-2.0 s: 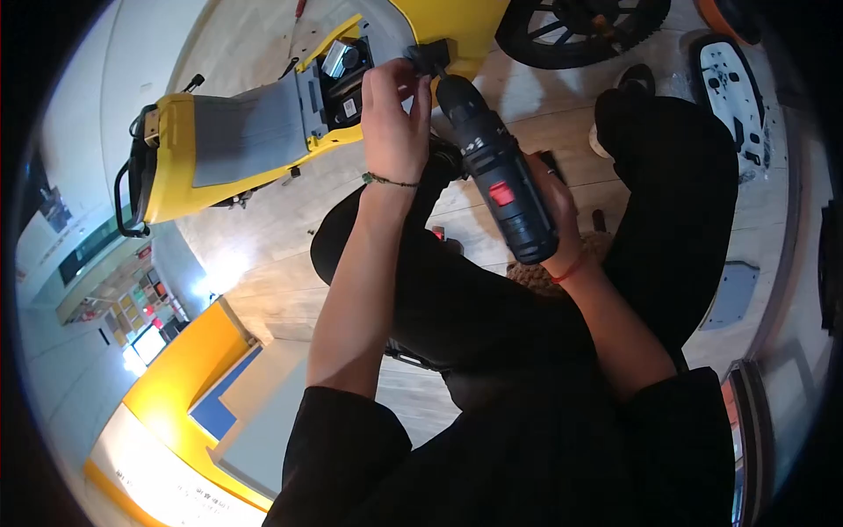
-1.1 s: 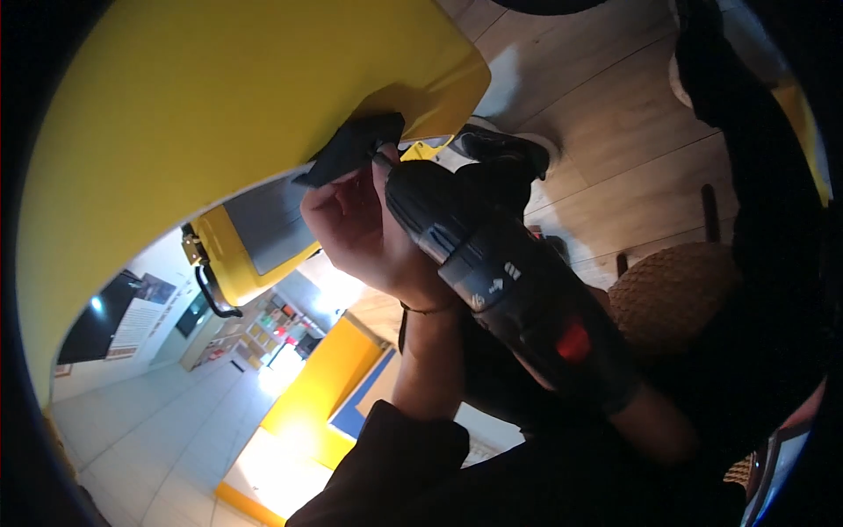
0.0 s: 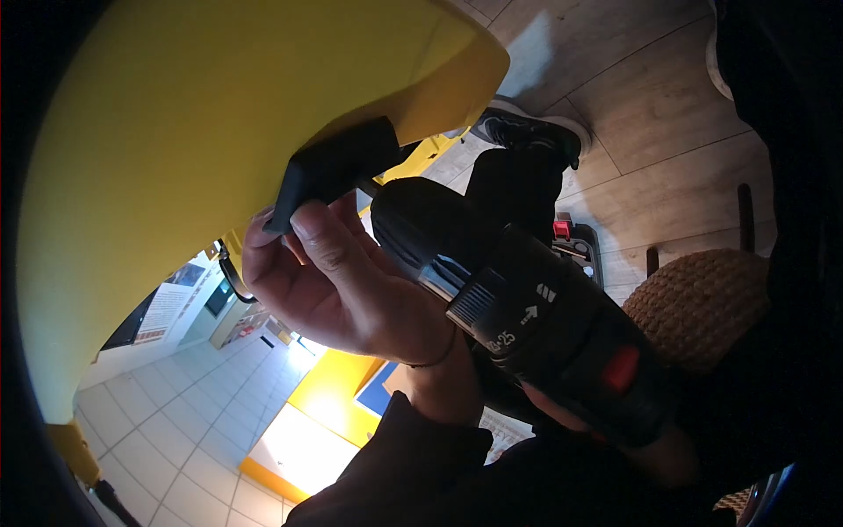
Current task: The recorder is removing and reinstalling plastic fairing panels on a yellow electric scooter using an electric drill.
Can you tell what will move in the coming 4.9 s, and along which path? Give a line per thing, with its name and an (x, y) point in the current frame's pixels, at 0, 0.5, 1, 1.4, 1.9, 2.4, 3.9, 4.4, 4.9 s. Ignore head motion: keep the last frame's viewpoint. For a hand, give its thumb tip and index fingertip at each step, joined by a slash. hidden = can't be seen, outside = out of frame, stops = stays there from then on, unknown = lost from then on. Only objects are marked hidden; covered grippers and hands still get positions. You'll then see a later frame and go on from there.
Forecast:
black cordless drill with red switch: (527, 312) (519, 317) (556, 301) (592, 288) (636, 303) (633, 320) hidden (795, 156) (775, 152)
small black plastic cover: (333, 166) (344, 165) (351, 171) (370, 180) (416, 231) (356, 320) (585, 434) (574, 437) (585, 400)
left hand: (300, 214)/(270, 209) (299, 226)/(283, 212) (337, 215)/(286, 222) (366, 219)/(312, 221) (443, 255)/(366, 277) (384, 304)/(313, 329) (579, 442)/(567, 409) (577, 444)/(560, 407) (588, 416)/(580, 370)
right hand: (516, 376)/(514, 309) (530, 349)/(531, 286) (527, 353)/(533, 295) (548, 346)/(552, 298) (598, 349)/(595, 314) (573, 434)/(577, 387) unknown

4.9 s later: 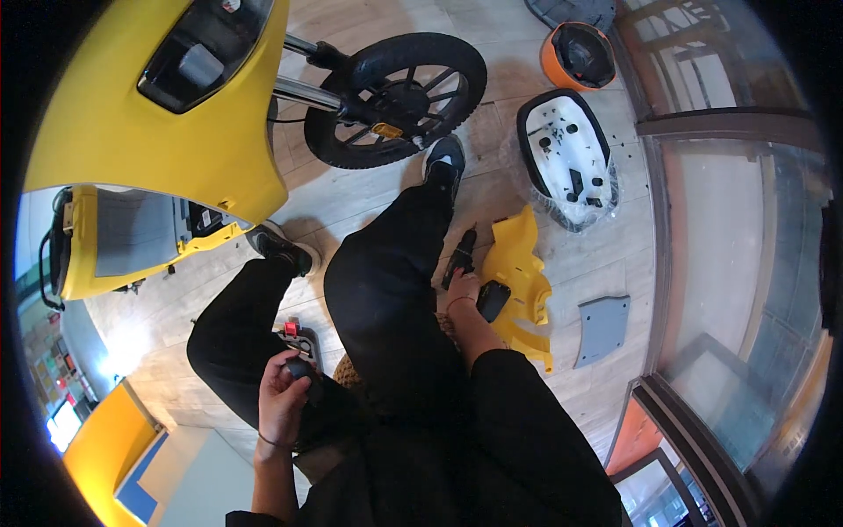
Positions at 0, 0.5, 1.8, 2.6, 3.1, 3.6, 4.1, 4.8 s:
black cordless drill with red switch: (472, 273) (471, 274) (493, 302) stops
small black plastic cover: (303, 373) (304, 381) (263, 303) (258, 279) (242, 226) (238, 213) stops
left hand: (307, 384)/(297, 354) (308, 391)/(298, 361) (269, 310)/(259, 287) (258, 292)/(245, 276) (243, 241)/(234, 225) (240, 219)/(228, 215) (241, 221)/(231, 215) (227, 219)/(225, 216)
right hand: (457, 282)/(462, 265) (461, 289)/(464, 270) (279, 309)/(278, 300) (271, 290)/(275, 277) (249, 234)/(257, 226) (244, 222)/(253, 216) stops

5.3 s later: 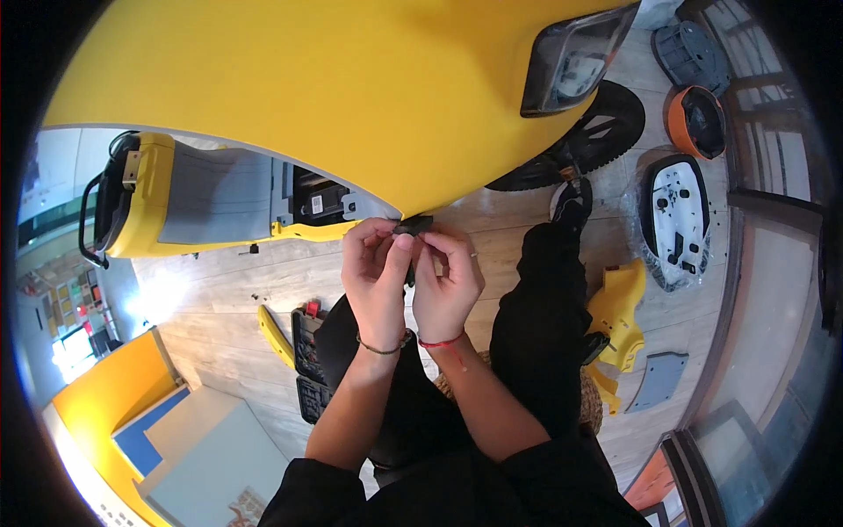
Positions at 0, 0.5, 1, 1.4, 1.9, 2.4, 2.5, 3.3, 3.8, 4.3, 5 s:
small black plastic cover: (414, 227) (412, 232) (413, 237) (415, 237) (414, 234) (413, 233) (413, 233) (413, 221) (415, 214) (427, 209) (433, 220)
left hand: (401, 240)/(393, 227) (399, 248)/(389, 229) (407, 255)/(386, 234) (419, 251)/(390, 232) (412, 246)/(395, 232) (410, 242)/(393, 230) (412, 240)/(394, 228) (404, 233)/(388, 228) (410, 228)/(385, 210) (425, 226)/(389, 198) (435, 229)/(386, 171)
right hand: (419, 243)/(427, 235) (417, 247)/(423, 237) (417, 248)/(424, 237) (416, 252)/(420, 244) (418, 246)/(424, 239) (416, 245)/(422, 239) (416, 245)/(422, 239) (418, 235)/(422, 230) (421, 223)/(434, 210) (424, 213)/(450, 213) (435, 219)/(457, 233)

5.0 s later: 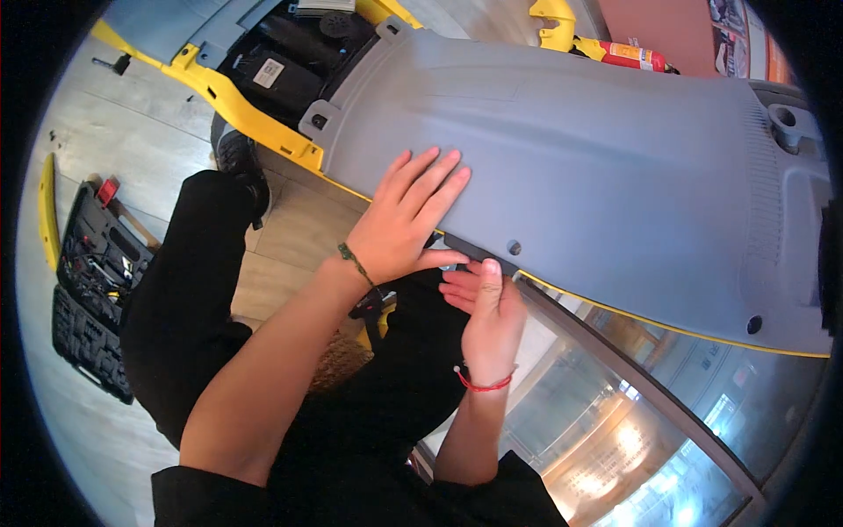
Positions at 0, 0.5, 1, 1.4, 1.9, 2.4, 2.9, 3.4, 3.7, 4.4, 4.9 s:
small black plastic cover: (477, 254) (476, 258) (478, 256) (471, 284) (452, 431) (426, 426) (439, 295) (458, 241) (466, 234) (465, 232) (459, 233)
left hand: (464, 258)/(469, 172) (458, 253)/(471, 171) (456, 252)/(474, 170) (438, 276)/(466, 243) (420, 432)/(457, 431) (409, 439)/(429, 427) (422, 310)/(432, 293) (432, 254)/(441, 233) (437, 239)/(455, 207) (430, 236)/(475, 196) (432, 229)/(482, 181)
right hand: (491, 262)/(470, 268) (486, 263)/(468, 257) (481, 259)/(468, 258) (469, 289)/(467, 274) (435, 439)/(447, 407) (420, 436)/(424, 416) (435, 364)/(424, 361) (457, 258)/(456, 258) (459, 244)/(465, 254) (455, 240)/(455, 251) (451, 242)/(457, 253)

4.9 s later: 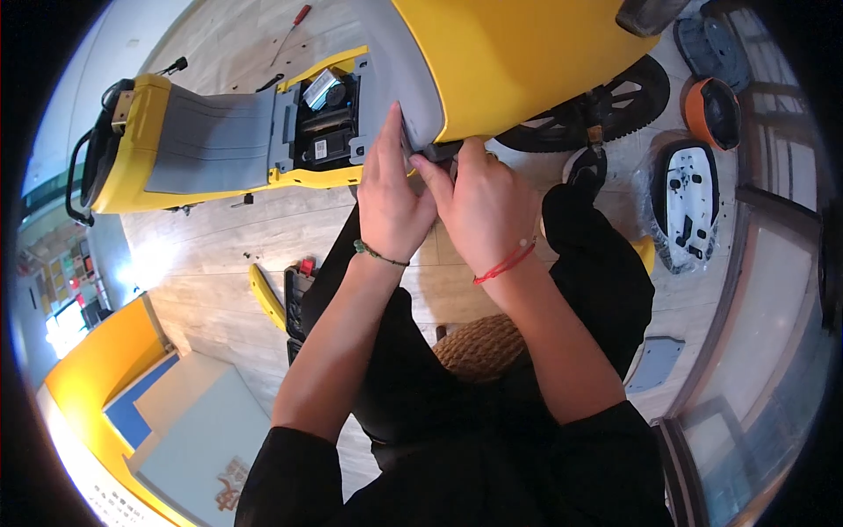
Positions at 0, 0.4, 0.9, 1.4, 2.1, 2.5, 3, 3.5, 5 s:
small black plastic cover: (440, 152) (434, 160) (415, 176) (427, 173) (427, 170) (425, 167) (426, 167) (424, 164) (447, 141)
left hand: (431, 165)/(392, 107) (428, 175)/(393, 117) (424, 182)/(388, 147) (415, 188)/(403, 173) (419, 182)/(391, 149) (412, 183)/(396, 152) (422, 177)/(402, 141) (429, 171)/(394, 128) (434, 175)/(405, 151)
right hand: (421, 165)/(465, 168) (430, 179)/(465, 175) (455, 180)/(467, 177) (455, 178)/(468, 176) (468, 171)/(473, 159) (457, 171)/(468, 164) (461, 176)/(468, 170) (458, 177)/(466, 171) (459, 154)/(480, 155)

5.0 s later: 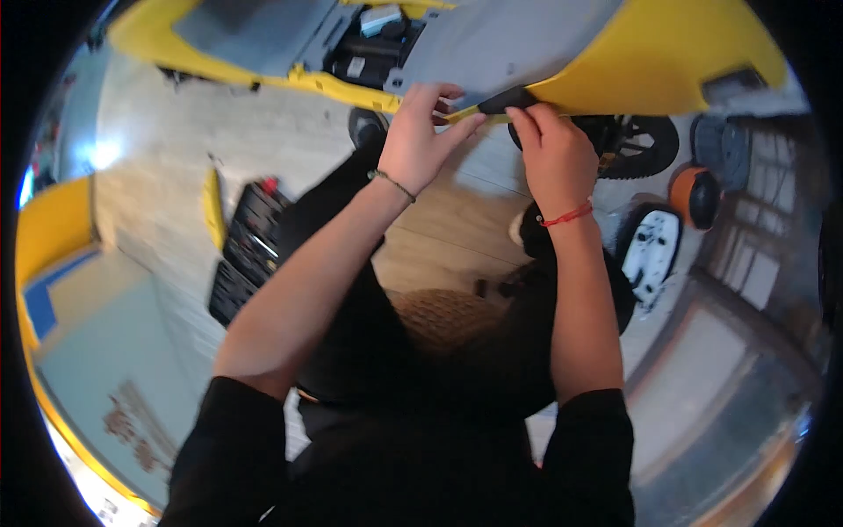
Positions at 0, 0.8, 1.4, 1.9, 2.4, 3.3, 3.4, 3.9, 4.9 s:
small black plastic cover: (507, 100) (540, 146) (539, 145) (534, 122) (514, 98) (478, 95) (464, 104) (450, 173) (494, 286)
left hand: (480, 123)/(461, 92) (502, 131)/(508, 131) (501, 130)/(507, 129) (494, 116)/(504, 122) (485, 103)/(510, 111) (472, 111)/(473, 85) (460, 124)/(462, 104) (420, 202)/(433, 194) (441, 321)/(456, 321)
right hand: (516, 113)/(528, 125) (554, 152)/(545, 149) (552, 158)/(543, 151) (522, 126)/(535, 131) (498, 100)/(522, 129) (492, 122)/(494, 117) (477, 129)/(481, 124) (451, 216)/(450, 206) (504, 326)/(485, 322)

